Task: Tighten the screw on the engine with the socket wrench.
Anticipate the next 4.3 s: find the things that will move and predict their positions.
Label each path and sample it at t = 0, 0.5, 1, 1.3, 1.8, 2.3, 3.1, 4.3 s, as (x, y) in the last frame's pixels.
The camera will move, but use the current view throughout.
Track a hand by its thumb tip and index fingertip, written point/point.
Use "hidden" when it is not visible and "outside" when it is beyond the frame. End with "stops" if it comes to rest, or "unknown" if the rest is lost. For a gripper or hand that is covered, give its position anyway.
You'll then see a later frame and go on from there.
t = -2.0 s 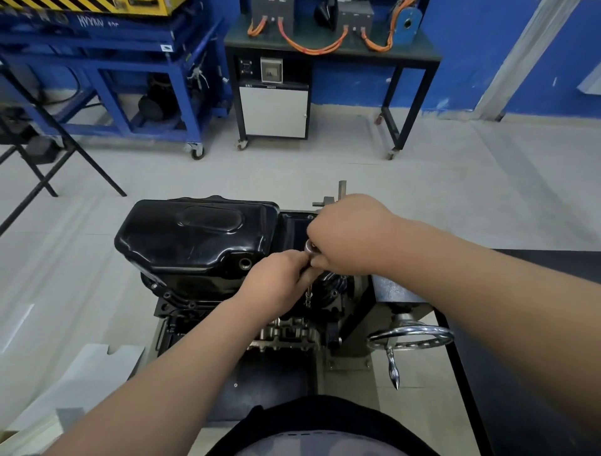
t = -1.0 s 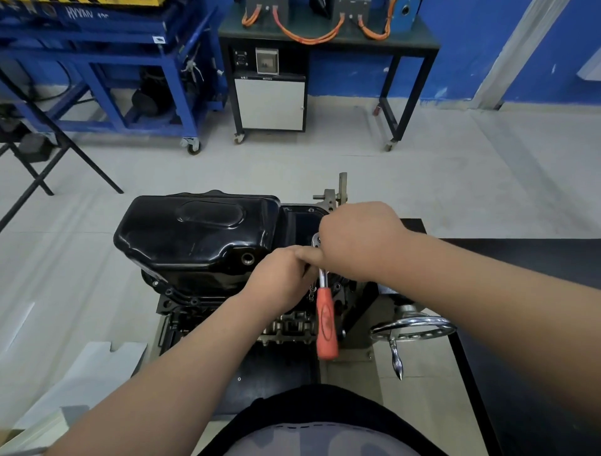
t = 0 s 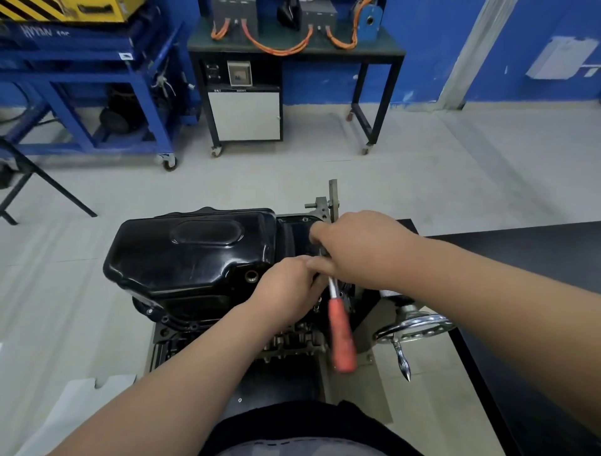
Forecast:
red-handled ratchet socket wrench: (335, 303) (368, 296) (327, 261) (331, 308) (348, 310) (367, 302) (348, 308) (324, 259)
left hand: (325, 270)/(326, 275) (324, 275)/(312, 285) (332, 276)/(317, 285) (325, 273)/(321, 284) (328, 275)/(318, 287) (328, 274)/(311, 288) (319, 274)/(308, 283) (334, 273)/(321, 287)
right hand: (304, 256)/(317, 235) (309, 266)/(335, 252) (320, 267)/(326, 252) (305, 258)/(344, 259) (308, 259)/(348, 262) (313, 268)/(341, 265) (304, 271)/(347, 258) (324, 269)/(330, 252)

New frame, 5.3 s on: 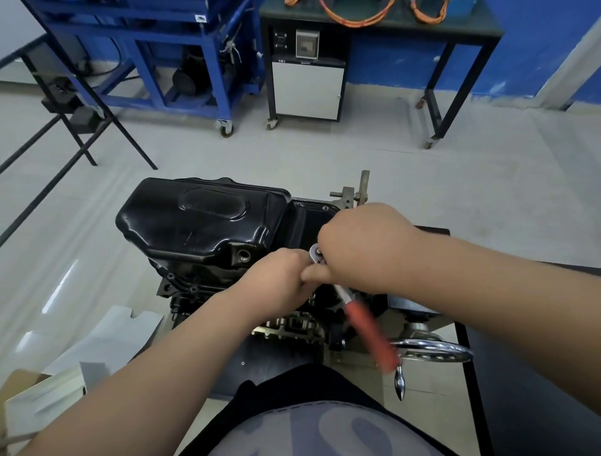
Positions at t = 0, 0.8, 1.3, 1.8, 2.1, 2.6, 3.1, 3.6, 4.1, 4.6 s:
red-handled ratchet socket wrench: (351, 305) (317, 253) (331, 318) (324, 256) (320, 256) (332, 330) (374, 305) (322, 260) (325, 258) (326, 261)
left hand: (320, 268)/(305, 283) (319, 268)/(304, 281) (314, 274)/(304, 285) (325, 273)/(314, 285) (319, 271)/(307, 282) (316, 281)/(311, 290) (322, 277)/(313, 288) (331, 268)/(315, 279) (333, 270)/(317, 280) (334, 274)/(319, 283)
right hand: (302, 265)/(342, 259) (303, 265)/(333, 256) (296, 266)/(340, 260) (311, 269)/(331, 252) (306, 269)/(329, 253) (298, 278)/(310, 252) (306, 279)/(304, 253) (319, 270)/(312, 253) (324, 267)/(314, 250) (324, 265)/(325, 258)

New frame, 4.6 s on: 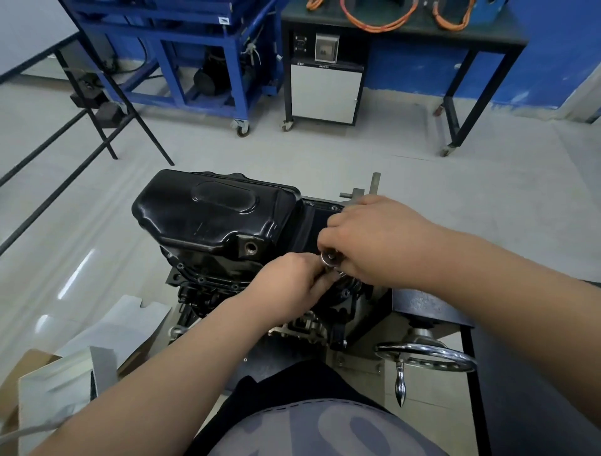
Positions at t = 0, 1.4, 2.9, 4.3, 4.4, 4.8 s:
red-handled ratchet socket wrench: (331, 258) (325, 257) (341, 307) (355, 312) (326, 261) (375, 292)
left hand: (338, 271)/(323, 279) (333, 267)/(309, 268) (321, 265)/(306, 277) (315, 272)/(303, 279) (326, 272)/(308, 277) (319, 273)/(305, 278)
right hand: (328, 261)/(329, 254) (318, 257)/(324, 250) (304, 258)/(352, 253) (308, 273)/(351, 262) (320, 263)/(330, 251) (311, 269)/(341, 256)

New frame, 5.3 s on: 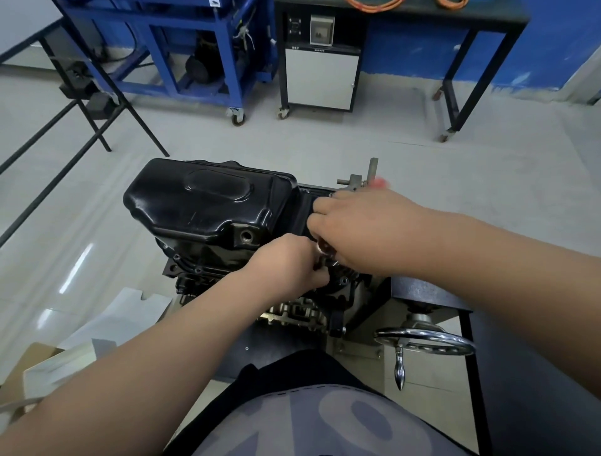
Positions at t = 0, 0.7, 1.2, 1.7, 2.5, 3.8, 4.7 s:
red-handled ratchet socket wrench: (325, 247) (346, 297) (375, 291) (314, 259) (318, 266) (355, 249) (429, 230)
handful of small metal screws: hidden hidden hidden hidden (274, 295) (310, 240) (355, 277)
left hand: (321, 263)/(306, 266) (312, 255)/(304, 267) (321, 258)/(306, 261) (312, 263)/(299, 274) (283, 280)/(297, 290) (337, 197)/(345, 207) (371, 233)/(379, 245)
right hand: (323, 248)/(321, 236) (300, 256)/(306, 225) (305, 263)/(301, 232) (303, 266)/(319, 242) (309, 271)/(332, 252) (337, 212)/(332, 207) (408, 210)/(421, 204)

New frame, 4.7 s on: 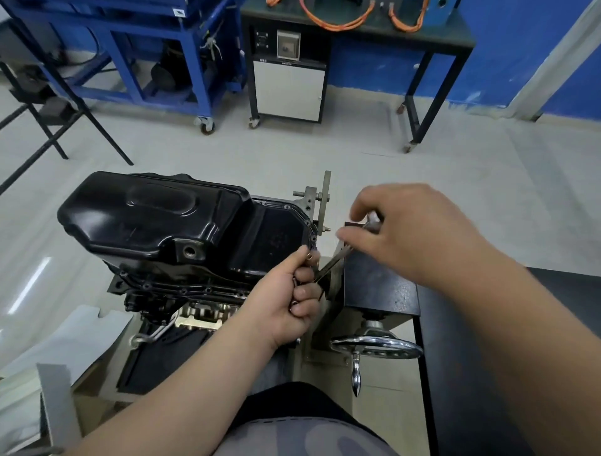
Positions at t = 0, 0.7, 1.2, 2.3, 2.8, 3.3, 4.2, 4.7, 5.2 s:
red-handled ratchet socket wrench: (352, 244) (365, 250) (362, 265) (324, 268) (305, 257) (303, 277) (297, 279) (290, 263) (298, 236)
handful of small metal screws: (294, 290) (308, 310) (312, 320) (300, 315) (295, 312) (295, 316) (300, 335) hidden hidden
left hand: (310, 246)/(315, 259) (312, 283)/(319, 293) (316, 288)/(320, 300) (301, 285)/(303, 289) (300, 287)/(305, 288) (300, 289)/(309, 288) (300, 303)/(312, 305) (302, 260)/(293, 277) (303, 255)/(288, 273)
right hand: (332, 225)/(346, 220) (345, 252)/(353, 254) (342, 267)/(349, 263) (309, 273)/(309, 266) (287, 251)/(277, 247) (286, 243)/(287, 235) (286, 249)/(271, 241) (286, 240)/(287, 228) (289, 247)/(318, 231)

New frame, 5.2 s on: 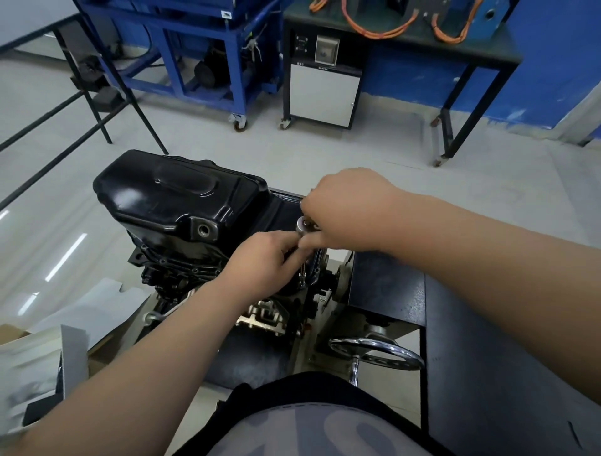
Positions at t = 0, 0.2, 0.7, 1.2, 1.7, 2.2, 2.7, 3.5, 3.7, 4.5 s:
red-handled ratchet socket wrench: (306, 226) (306, 226) (337, 274) (349, 280) (304, 243) (307, 242) (311, 247) (307, 233) (337, 282) (352, 277)
left hand: (309, 246)/(292, 261) (314, 240)/(297, 255) (308, 245)/(299, 265) (300, 254)/(296, 266) (300, 254)/(294, 265) (305, 250)/(300, 260) (307, 255)/(303, 267) (313, 252)/(307, 267) (305, 258)/(308, 278) (313, 251)/(300, 267)
right hand: (296, 234)/(326, 223) (297, 232)/(323, 226) (296, 232)/(332, 234) (297, 246)/(330, 240) (301, 247)/(318, 241) (302, 243)/(312, 235) (310, 251)/(311, 238) (297, 234)/(322, 230) (289, 242)/(326, 240) (296, 237)/(309, 222)

